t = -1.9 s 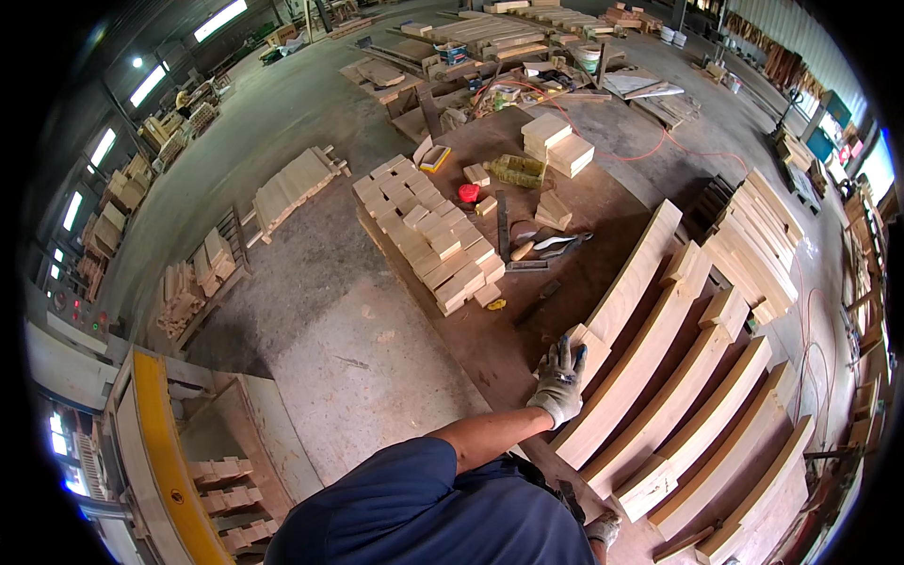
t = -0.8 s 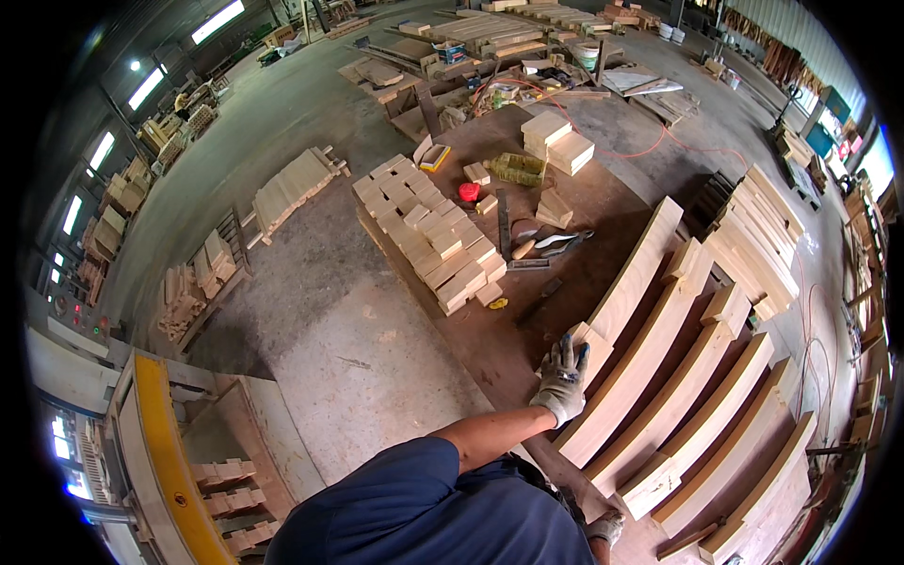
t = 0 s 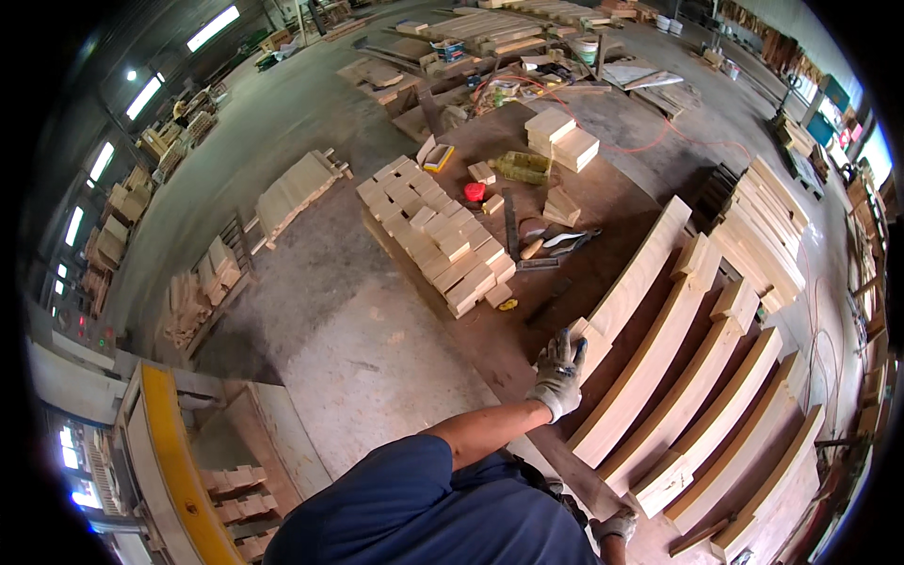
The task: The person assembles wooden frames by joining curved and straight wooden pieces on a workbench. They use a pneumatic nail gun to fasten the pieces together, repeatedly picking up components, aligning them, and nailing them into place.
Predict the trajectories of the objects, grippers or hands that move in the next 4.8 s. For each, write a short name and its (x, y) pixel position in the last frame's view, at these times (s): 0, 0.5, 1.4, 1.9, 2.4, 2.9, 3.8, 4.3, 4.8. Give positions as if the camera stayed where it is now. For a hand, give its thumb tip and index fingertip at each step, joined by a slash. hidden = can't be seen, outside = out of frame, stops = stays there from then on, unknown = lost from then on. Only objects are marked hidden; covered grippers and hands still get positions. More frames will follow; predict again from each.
left hand: (573, 384)/(579, 339) (562, 399)/(574, 349) (580, 539)/(598, 524) (630, 561)/(647, 554) (648, 550)/(659, 537) (557, 543)/(555, 534) outside outside/(498, 553) (520, 501)/(510, 491)
right hand: (589, 521)/(631, 503) (584, 517)/(623, 509) outside outside outside (714, 563)/(721, 563) (722, 563)/(731, 560) (725, 557)/(731, 554) (650, 544)/(662, 528)

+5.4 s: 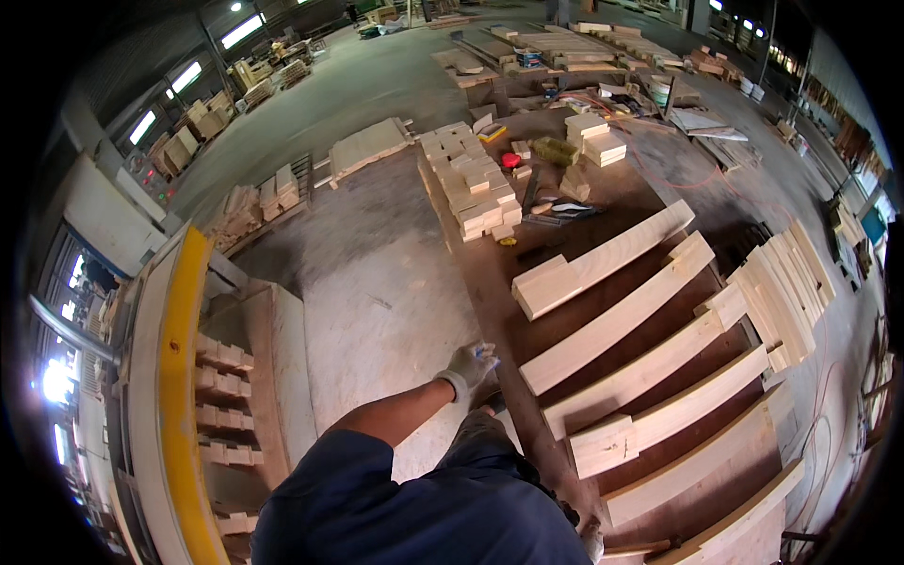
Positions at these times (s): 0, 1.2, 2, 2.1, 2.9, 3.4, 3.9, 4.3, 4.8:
dark metal pliers: (537, 254) (577, 213) outside outside outside outside outside outside outside
wooden-handled hammer: (636, 549) (636, 549) (636, 549) (636, 549) (635, 532) (679, 520) stops
curved wooden piece with end block: (739, 520) (739, 520) (739, 520) (739, 520) (739, 520) (720, 530) (720, 521) (697, 543) (696, 552)
left hand: (493, 359)/(491, 347) (567, 217)/(568, 215) (577, 532)/(587, 537) (559, 560)/outside (617, 544)/(638, 534) outside/(704, 535) outside/(701, 537) outside/(674, 556) outside
right hand: (565, 534)/(596, 524) (525, 507)/(567, 518) (569, 556)/(573, 524) outside/(569, 543) outside outside outside outside outside

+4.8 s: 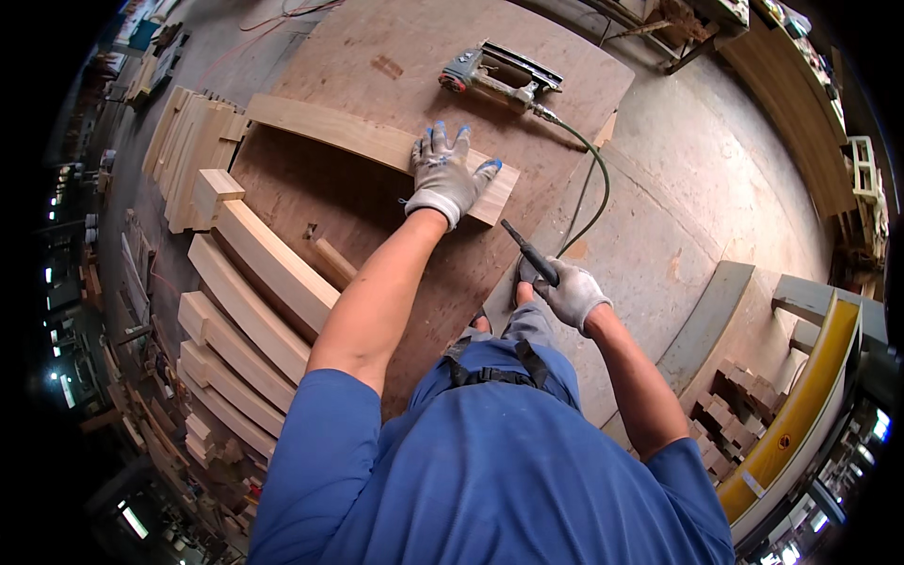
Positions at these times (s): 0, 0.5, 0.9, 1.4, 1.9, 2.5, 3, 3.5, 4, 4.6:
dark metal pliers: (533, 256) (534, 253) (568, 271) (528, 284) (513, 282) (500, 271) (565, 266) (576, 257) (570, 262) (540, 271)
curved wooden piece with end block: (379, 145) (379, 146) (399, 162) (405, 167) (404, 163) (403, 162) (403, 161) (403, 162) stops
left hand: (492, 163)/(459, 125) (495, 169)/(463, 130) (484, 239)/(502, 156) (485, 233)/(507, 158) (483, 230)/(509, 154) unknown
right hand: (541, 284)/(544, 272) (546, 278)/(550, 270) (578, 295)/(584, 294) (515, 305)/(499, 309) (494, 302)/(478, 297) (466, 277)/(455, 278) (563, 297)/(566, 289) (594, 285)/(598, 277) (573, 286)/(579, 289) (525, 292)/(516, 293)

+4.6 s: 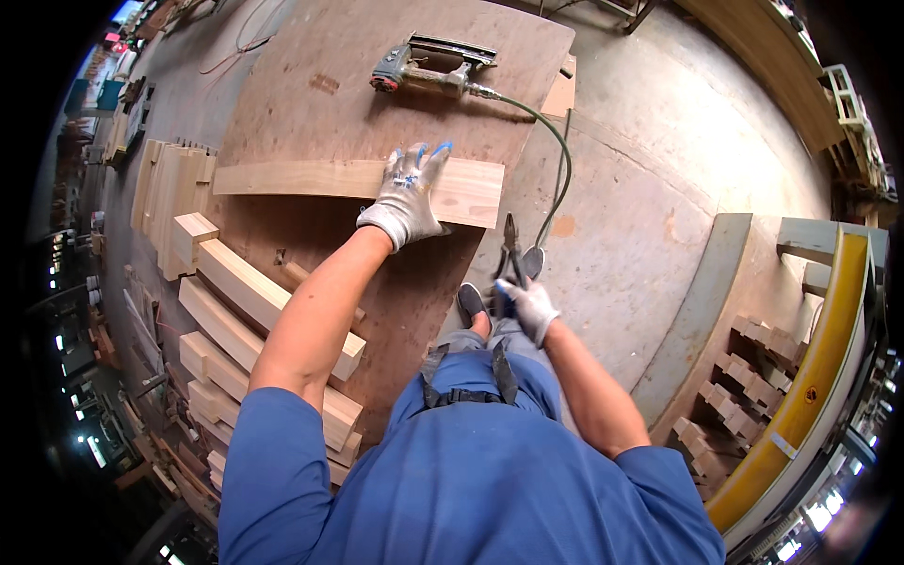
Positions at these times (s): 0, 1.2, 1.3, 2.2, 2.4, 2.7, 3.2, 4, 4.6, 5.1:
dark metal pliers: (510, 256) (547, 195) (546, 199) (548, 225) (562, 223) (565, 211) (552, 228) (467, 237) (416, 218) (400, 230)
curved wooden piece with end block: (355, 178) (354, 179) (355, 177) (351, 192) (353, 213) (368, 211) (341, 216) (316, 220) (305, 233) (301, 241)
left hand: (446, 226)/(445, 142) (447, 226)/(447, 142) (447, 226)/(447, 142) (461, 238)/(458, 158) (474, 266)/(448, 185) (354, 230)/(321, 236) (365, 215)/(349, 233) (398, 268)/(378, 263) (419, 268)/(340, 287) (412, 298)/(340, 306)
right hand: (497, 280)/(490, 282) (563, 219)/(571, 221) (558, 224)/(567, 228) (541, 252)/(530, 250) (556, 245)/(549, 252) (548, 232)/(550, 245) (529, 254)/(534, 261) (473, 278)/(483, 267) (440, 238)/(450, 225) (424, 231)/(424, 218)

